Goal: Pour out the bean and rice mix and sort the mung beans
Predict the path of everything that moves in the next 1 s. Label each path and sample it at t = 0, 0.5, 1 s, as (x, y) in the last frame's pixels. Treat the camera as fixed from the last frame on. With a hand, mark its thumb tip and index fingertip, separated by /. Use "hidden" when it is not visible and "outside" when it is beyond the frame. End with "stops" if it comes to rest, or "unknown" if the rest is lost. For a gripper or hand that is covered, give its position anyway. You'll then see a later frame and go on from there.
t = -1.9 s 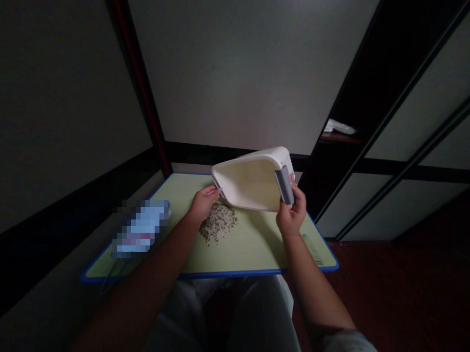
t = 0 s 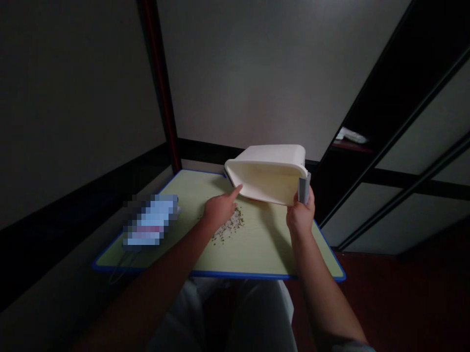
left hand: (239, 200)/(235, 193) (239, 202)/(236, 194) (237, 210)/(234, 198)

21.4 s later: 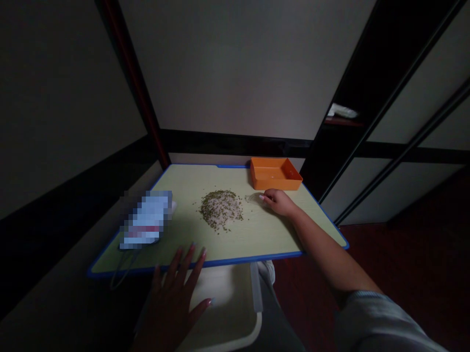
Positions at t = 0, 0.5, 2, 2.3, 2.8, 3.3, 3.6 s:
small clear plastic spoon: (253, 198) (254, 198) (255, 200) (254, 200) (253, 204) (251, 210) (254, 213)
right hand: (260, 197)/(266, 203) (261, 197)/(267, 204) (261, 200)/(266, 206) (260, 200)/(266, 206) (258, 203)/(265, 209) (256, 210)/(262, 215) (259, 213)/(265, 218)

